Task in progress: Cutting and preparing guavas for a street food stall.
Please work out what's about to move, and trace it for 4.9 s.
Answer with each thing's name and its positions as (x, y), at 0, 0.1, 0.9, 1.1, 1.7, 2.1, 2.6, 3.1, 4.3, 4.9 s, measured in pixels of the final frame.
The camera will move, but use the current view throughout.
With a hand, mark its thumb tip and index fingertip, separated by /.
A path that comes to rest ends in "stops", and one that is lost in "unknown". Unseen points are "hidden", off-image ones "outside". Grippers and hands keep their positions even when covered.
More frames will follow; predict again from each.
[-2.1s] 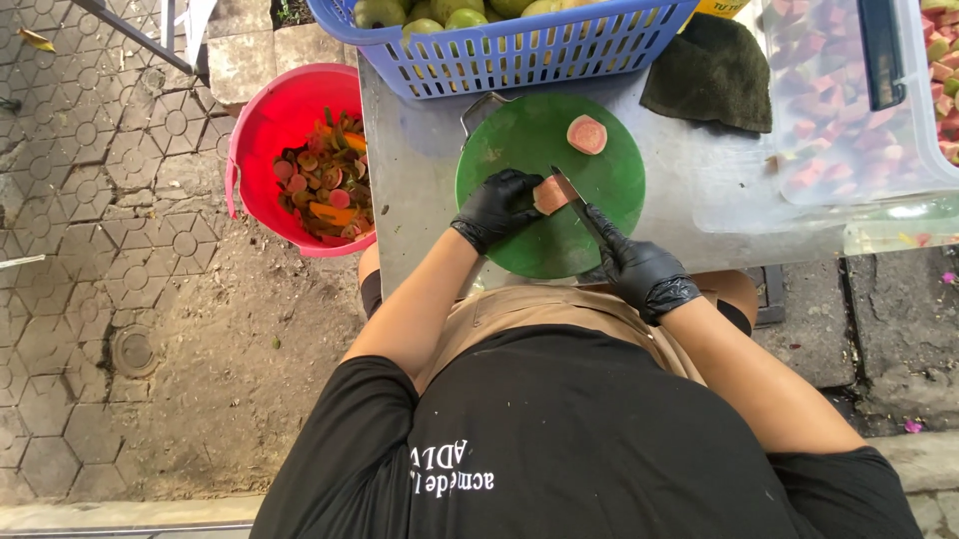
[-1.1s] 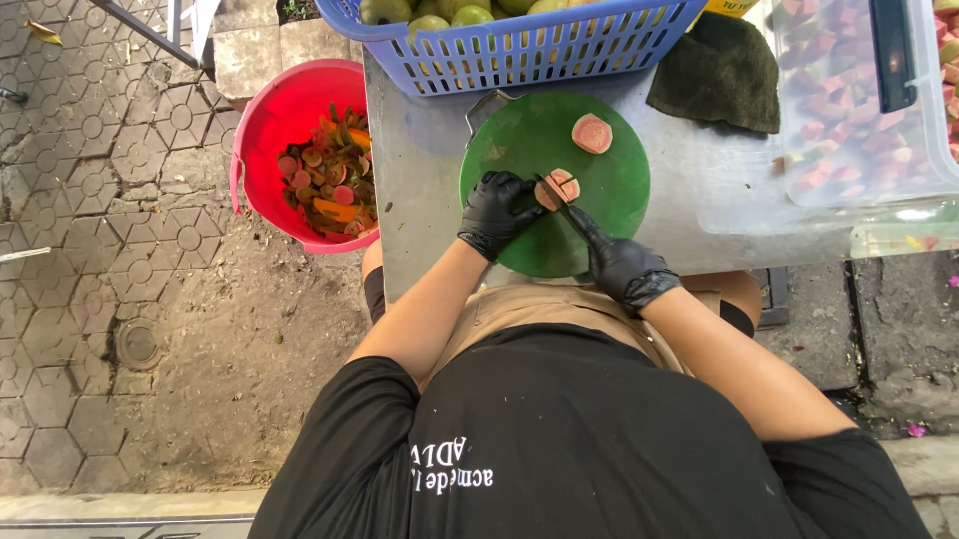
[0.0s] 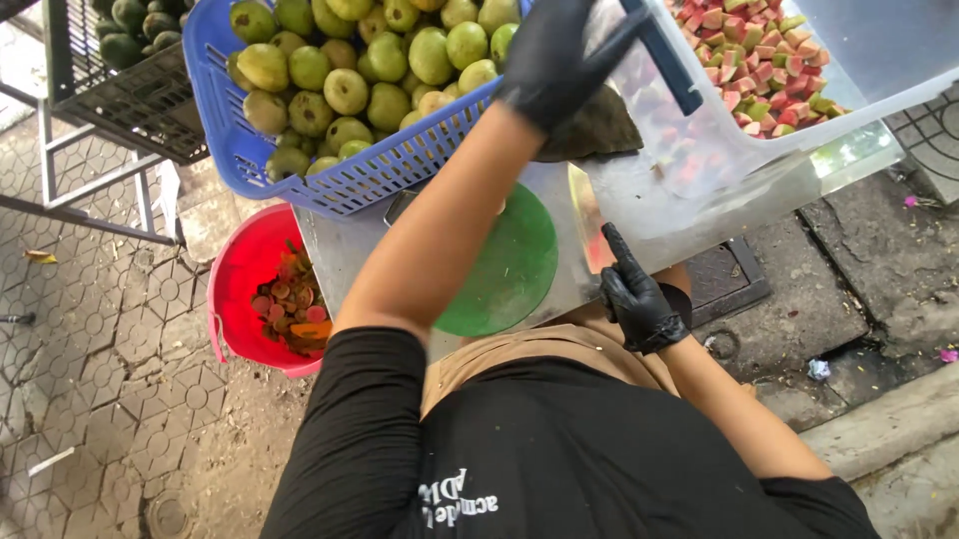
kitchen knife: (590, 229) (607, 234) (495, 249) (497, 236) (488, 252) (508, 245) (499, 254) (492, 253) (803, 94) (616, 156)
pink guava half: (483, 196) (483, 196) (471, 241) (471, 237) (477, 241) (478, 240) (480, 246) (481, 240) hidden hidden
left hand: (635, 28)/outside (539, 135)/(537, 119) (473, 257)/(462, 226) (459, 252)/(448, 217) (477, 248)/(487, 210) (491, 256)/(472, 221) (483, 263)/(469, 238) (476, 262)/(460, 249) (470, 81)/(439, 59) (507, 73)/(477, 79)
right hand: (602, 279)/(608, 232) (615, 282)/(621, 234) (531, 286)/(508, 242) (539, 281)/(511, 237) (526, 278)/(491, 245) (545, 285)/(522, 243) (530, 288)/(506, 245) (529, 288)/(503, 246) (808, 184)/(798, 122) (640, 245)/(658, 166)

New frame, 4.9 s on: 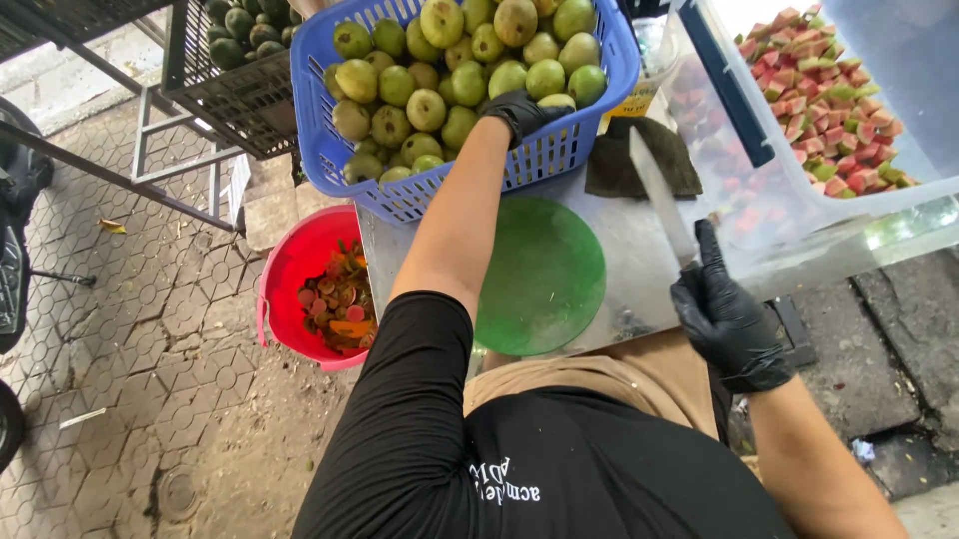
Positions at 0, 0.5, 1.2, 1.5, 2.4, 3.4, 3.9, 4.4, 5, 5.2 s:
kitchen knife: (667, 210) (639, 226) (527, 276) (522, 277) (543, 232) (523, 267) (560, 271) (594, 253) (598, 259) (540, 284)
whole green guava: hidden hidden (496, 267) (497, 266) (489, 269) (494, 267) (478, 279) stops
plain pink guava end slice: hidden hidden hidden hidden hidden hidden (518, 250) (537, 232) (310, 220) hidden
left hand: (571, 115)/(540, 115) (571, 109)/(538, 91) (512, 288)/(483, 244) (512, 290)/(480, 251) (500, 291)/(489, 249) (500, 287)/(493, 251) (479, 309)/(450, 251) (543, 240)/(546, 231) (319, 213)/(314, 200) (321, 236)/(320, 227)
right hand: (677, 298)/(707, 226) (650, 307)/(673, 240) (556, 325)/(543, 275) (557, 331)/(541, 282) (564, 262)/(553, 235) (547, 313)/(534, 266) (573, 315)/(562, 271) (614, 316)/(613, 270) (614, 316)/(613, 269) (568, 318)/(560, 274)

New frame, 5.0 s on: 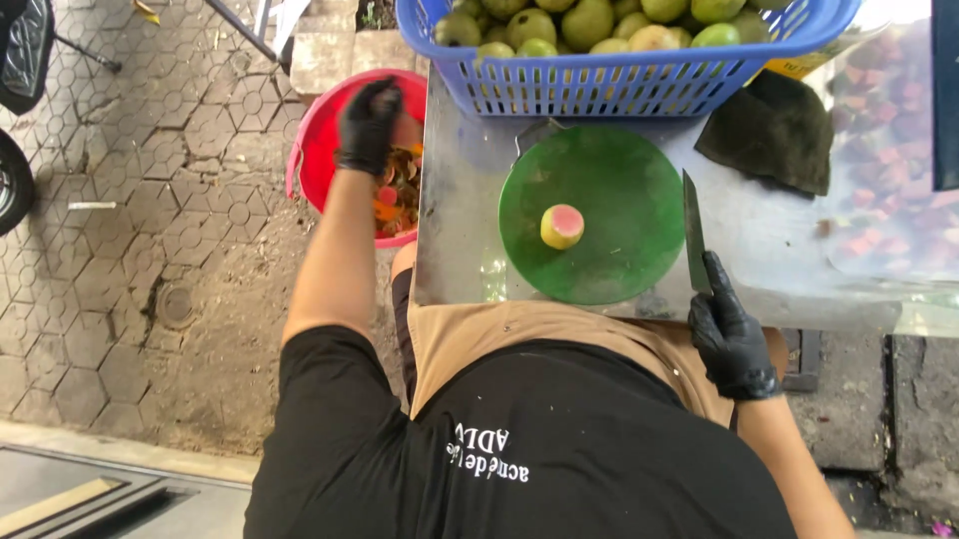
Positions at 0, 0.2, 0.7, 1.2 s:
kitchen knife: (695, 240) (622, 247) (577, 236) (605, 210)
left hand: (396, 96)/(393, 80) (392, 123)/(392, 113) (553, 234)/(537, 213) (560, 221)/(548, 203)
right hand: (691, 304)/(708, 255) (641, 292)/(649, 243) (595, 281)/(601, 267) (611, 248)/(620, 242)

